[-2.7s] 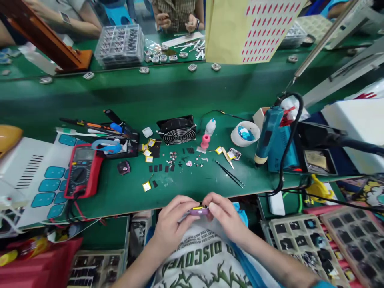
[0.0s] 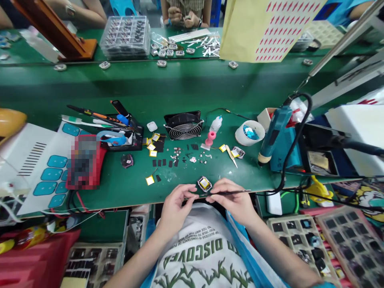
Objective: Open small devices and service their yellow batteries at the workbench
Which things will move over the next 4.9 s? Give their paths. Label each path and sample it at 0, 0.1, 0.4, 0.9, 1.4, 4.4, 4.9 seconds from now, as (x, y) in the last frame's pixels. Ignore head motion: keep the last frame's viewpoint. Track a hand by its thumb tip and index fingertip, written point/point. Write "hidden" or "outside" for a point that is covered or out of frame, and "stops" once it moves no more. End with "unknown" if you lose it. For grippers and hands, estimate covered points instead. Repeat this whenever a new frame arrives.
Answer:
black tweezers: (228, 193) (225, 196) (223, 197) (219, 165) (221, 161) hidden hidden
left hand: (192, 196)/(196, 187) (193, 198)/(196, 188) (193, 198)/(195, 188) (183, 180)/(188, 179) (188, 173)/(193, 174) outside outside
right hand: (210, 195)/(211, 194) (207, 200)/(207, 199) (205, 200)/(204, 200) (205, 167)/(202, 168) (208, 160)/(206, 163) unknown

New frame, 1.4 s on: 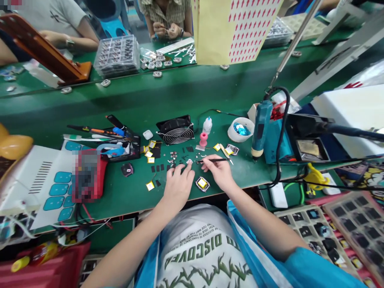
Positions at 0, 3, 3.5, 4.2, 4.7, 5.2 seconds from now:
black tweezers: (215, 160) hidden hidden (220, 172) stops
small device with black back cover: hidden outside outside (134, 249) (165, 227) (169, 221)
left hand: (185, 175)/(191, 175) outside outside (138, 247)/(149, 246) (176, 236)/(166, 215) (178, 224)/(174, 213)

